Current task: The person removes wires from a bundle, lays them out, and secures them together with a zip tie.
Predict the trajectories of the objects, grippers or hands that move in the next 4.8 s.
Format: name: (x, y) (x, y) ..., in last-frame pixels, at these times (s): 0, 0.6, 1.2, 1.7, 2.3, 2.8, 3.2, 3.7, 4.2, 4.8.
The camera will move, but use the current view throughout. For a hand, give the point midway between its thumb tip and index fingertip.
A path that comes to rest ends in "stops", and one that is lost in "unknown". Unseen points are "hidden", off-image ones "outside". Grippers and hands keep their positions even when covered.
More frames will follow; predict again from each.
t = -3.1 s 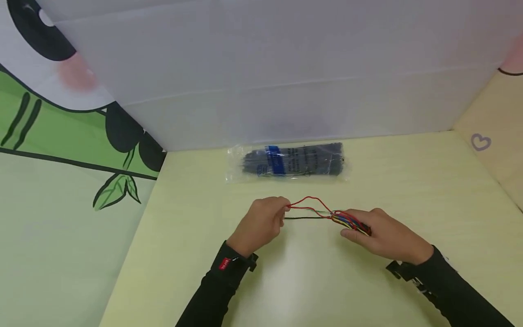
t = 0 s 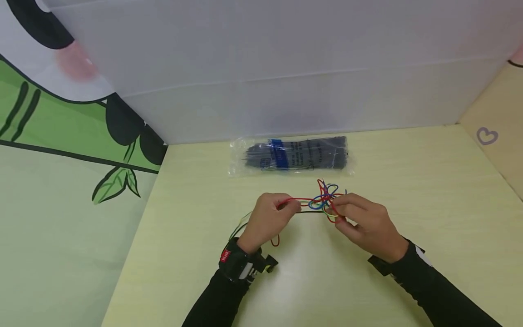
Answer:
bundle of multicolored wires: (327, 200) (319, 194) (328, 188) (330, 191) (329, 200) (327, 205) (326, 204) (321, 204) (319, 200) (327, 202)
left hand: (291, 208) (294, 198) (291, 207) (294, 208) (294, 203) (303, 207) (305, 209) (292, 207) (293, 205) (299, 207)
right hand: (328, 218) (308, 213) (312, 204) (318, 208) (317, 214) (329, 196) (320, 201) (323, 197) (320, 201) (326, 194)

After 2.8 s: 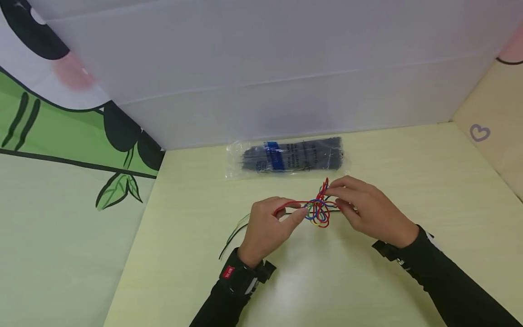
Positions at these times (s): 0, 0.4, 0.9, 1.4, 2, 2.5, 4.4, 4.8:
bundle of multicolored wires: (320, 207) (319, 207) (314, 207) (313, 203) (321, 204) (327, 204) hidden (409, 191)
left hand: (297, 209) (299, 212) (287, 210) (287, 207) (294, 209) (291, 210) (289, 207) (279, 204)
right hand: (324, 197) (314, 203) (318, 199) (315, 203) (321, 196) (325, 207) (359, 186) (322, 210)

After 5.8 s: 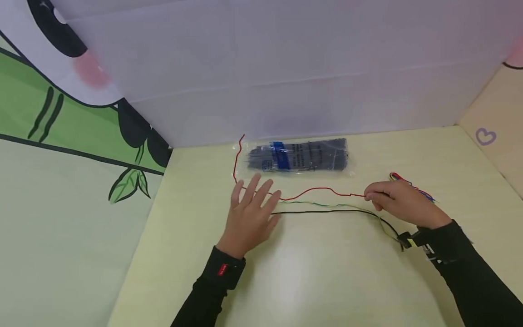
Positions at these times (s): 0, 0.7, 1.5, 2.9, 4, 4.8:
bundle of multicolored wires: (413, 186) (413, 186) (413, 186) (413, 186) (408, 182) (325, 212)
red wire: (293, 197) (307, 192) (312, 189) (312, 207) stops
left hand: (264, 201) (235, 195) (247, 202) (240, 220) (253, 216) (306, 208)
right hand: (360, 201) (375, 199) (362, 202) (367, 223) (396, 191) (321, 214)

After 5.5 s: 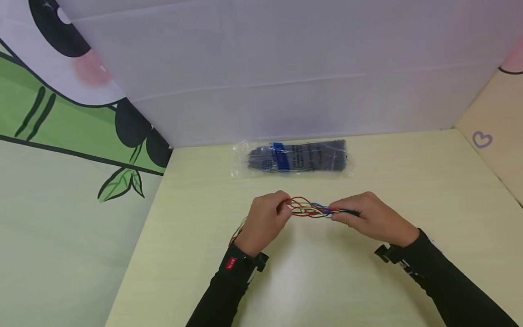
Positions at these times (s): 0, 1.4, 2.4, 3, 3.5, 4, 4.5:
bundle of multicolored wires: (325, 211) (403, 182) (427, 190) stops
red wire: (299, 203) (240, 182) (292, 216) (298, 223) (300, 214) (304, 229) (288, 232)
left hand: (278, 204) (216, 195) (267, 215) (267, 221) (256, 215) (251, 223) (240, 221)
right hand: (323, 217) (402, 193) (374, 195) (324, 202) (342, 207) (356, 208) (325, 205)

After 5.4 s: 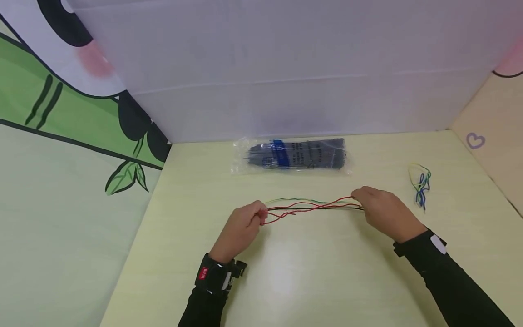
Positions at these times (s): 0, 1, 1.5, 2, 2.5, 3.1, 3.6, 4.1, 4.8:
red wire: (294, 212) (302, 218) (301, 202) (304, 214) (304, 204) (302, 201) (290, 198) (295, 213) (296, 197)
left hand: (255, 217) (268, 221) (263, 198) (269, 218) (242, 214) (233, 212) (231, 202) (279, 210) (260, 203)
right hand: (350, 201) (360, 205) (358, 205) (368, 204) (370, 206) (370, 209) (360, 223) (364, 227) (355, 226)

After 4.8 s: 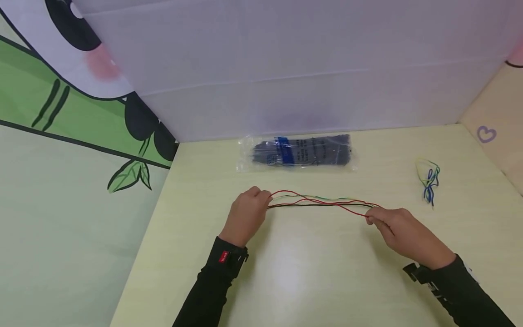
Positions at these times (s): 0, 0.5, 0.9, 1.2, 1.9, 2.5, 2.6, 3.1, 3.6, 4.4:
bundle of multicolored wires: (430, 181) (430, 181) (430, 181) (430, 181) (430, 181) (430, 181) (430, 181) (430, 181) (432, 176) (360, 183)
red wire: (299, 194) (331, 158) (300, 165) (303, 193) (309, 162) (306, 183) (307, 188) (311, 194) stops
left hand: (263, 200) (244, 202) (243, 186) (237, 210) (250, 218) (238, 219) (239, 221) (243, 222) (241, 221) (281, 197)
right hand: (359, 223) (373, 211) (372, 218) (379, 213) (368, 187) (367, 203) (368, 201) (370, 200) (419, 185) (365, 198)

